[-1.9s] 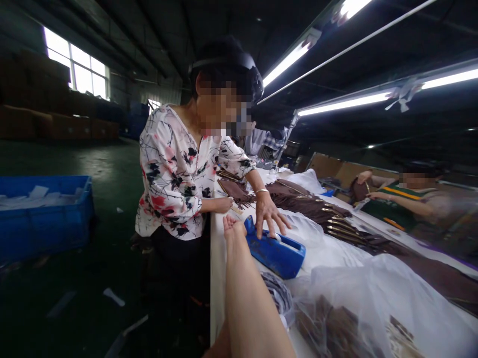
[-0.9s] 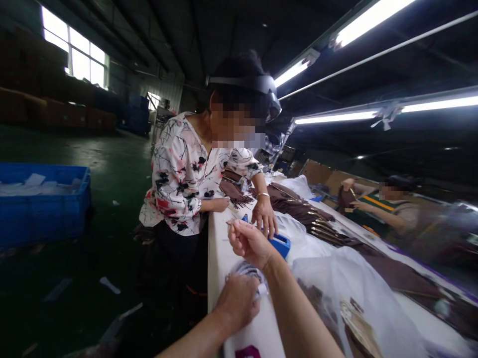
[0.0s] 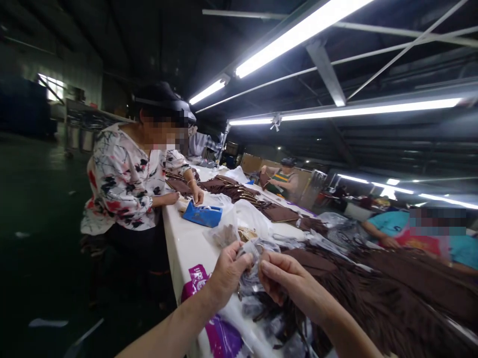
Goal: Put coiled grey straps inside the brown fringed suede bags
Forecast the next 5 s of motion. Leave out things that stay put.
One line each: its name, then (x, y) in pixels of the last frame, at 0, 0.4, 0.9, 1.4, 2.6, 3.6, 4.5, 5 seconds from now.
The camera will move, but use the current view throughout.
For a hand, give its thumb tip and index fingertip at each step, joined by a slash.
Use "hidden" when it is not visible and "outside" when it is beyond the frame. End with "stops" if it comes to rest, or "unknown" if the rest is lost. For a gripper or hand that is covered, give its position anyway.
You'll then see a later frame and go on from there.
coiled grey strap: (252, 261) (269, 275) (278, 283) (280, 292) (324, 322) (329, 343) (326, 345) (309, 338)
left hand: (255, 256)/(250, 257) (277, 276)/(272, 273) (291, 286)/(282, 285) (289, 279)/(279, 291) (329, 357)/(339, 343) (309, 341)/(333, 341) (312, 340)/(322, 355) (298, 312)/(301, 325)
right hand: (261, 261)/(265, 281) (283, 280)/(293, 305) (290, 284)/(302, 313) (293, 303)/(291, 316) (348, 350)/(335, 330) outside/(342, 354) outside (348, 342)/(321, 323)

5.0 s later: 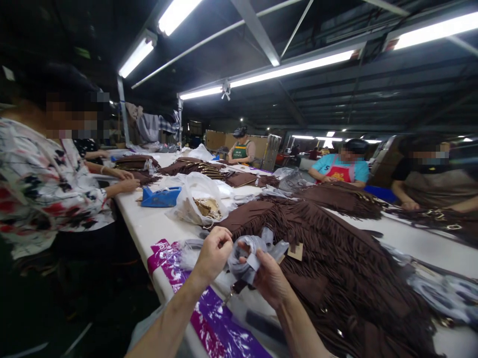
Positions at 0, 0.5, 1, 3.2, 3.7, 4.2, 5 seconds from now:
coiled grey strap: (246, 258) (254, 249) (250, 254) (282, 289) stops
left hand: (229, 243)/(231, 250) (246, 253)/(250, 262) (248, 277)/(255, 281) outside/(312, 355) (246, 298)/(258, 294) (223, 279)/(230, 277) (225, 280)/(228, 285)
right hand: (257, 247)/(247, 244) (248, 245)/(247, 247) (249, 237)/(246, 249) unknown

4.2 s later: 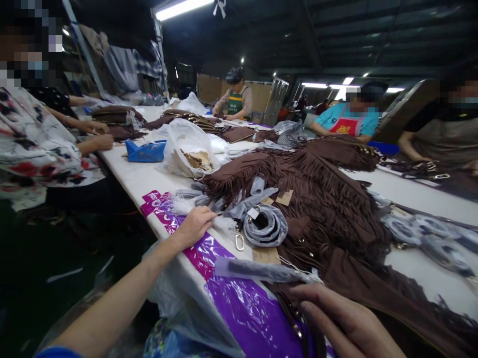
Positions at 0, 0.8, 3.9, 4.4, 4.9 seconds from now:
coiled grey strap: (265, 227) (265, 227) (265, 227) (276, 229) hidden
left hand: (211, 222)/(218, 220) (213, 222)/(216, 226) (252, 210)/(259, 212) (269, 214)/(270, 207) unknown

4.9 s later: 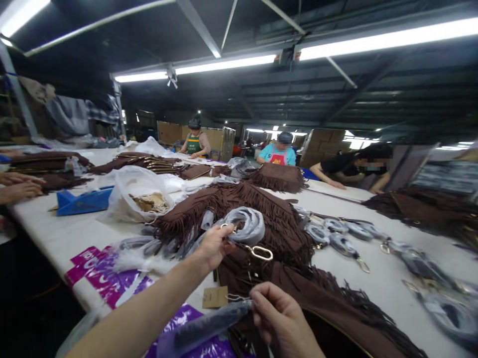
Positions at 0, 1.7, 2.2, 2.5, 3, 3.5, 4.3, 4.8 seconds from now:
brown fringed suede bag: (340, 318) (340, 318) (340, 318) outside (359, 346) (349, 336) (343, 325) (355, 341)

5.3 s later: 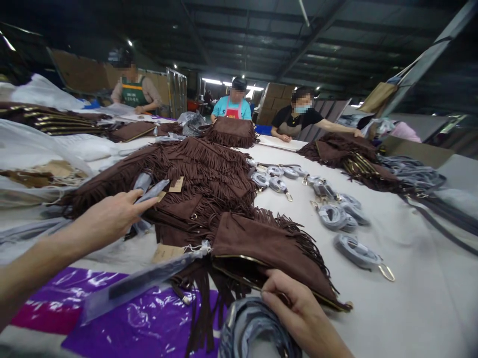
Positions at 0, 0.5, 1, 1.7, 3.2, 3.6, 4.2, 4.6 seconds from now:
brown fringed suede bag: (273, 256) (271, 248) (273, 245) (268, 242) (280, 244) stops
left hand: (134, 209)/(158, 201) (233, 249)/(239, 251) (232, 243)/(242, 246) (237, 237)/(238, 239) (256, 247)/(259, 243) (259, 250)/(260, 249) (257, 253)/(258, 249) (260, 252)/(262, 253)
right hand: (267, 293)/(273, 311) (269, 269)/(270, 281) (263, 261)/(263, 271) (266, 249)/(260, 239) (266, 249)/(260, 252) (265, 252)/(260, 254) stops

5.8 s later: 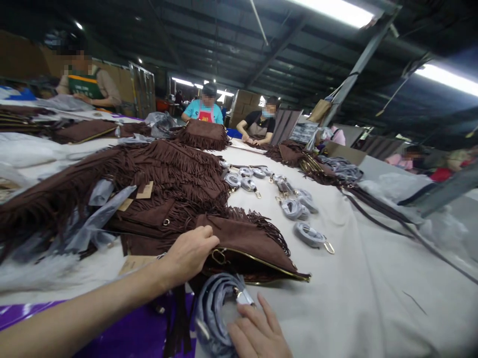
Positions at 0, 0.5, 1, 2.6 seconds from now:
brown fringed suede bag: (250, 249) (237, 250) (232, 250) (231, 246)
left hand: (207, 247)/(212, 253) (212, 259)/(220, 260) (171, 278)/(172, 274) (244, 309)/(243, 298)
right hand: (229, 353)/(226, 331) (265, 266)/(259, 273) (227, 310)/(218, 298) (287, 286)/(272, 291)

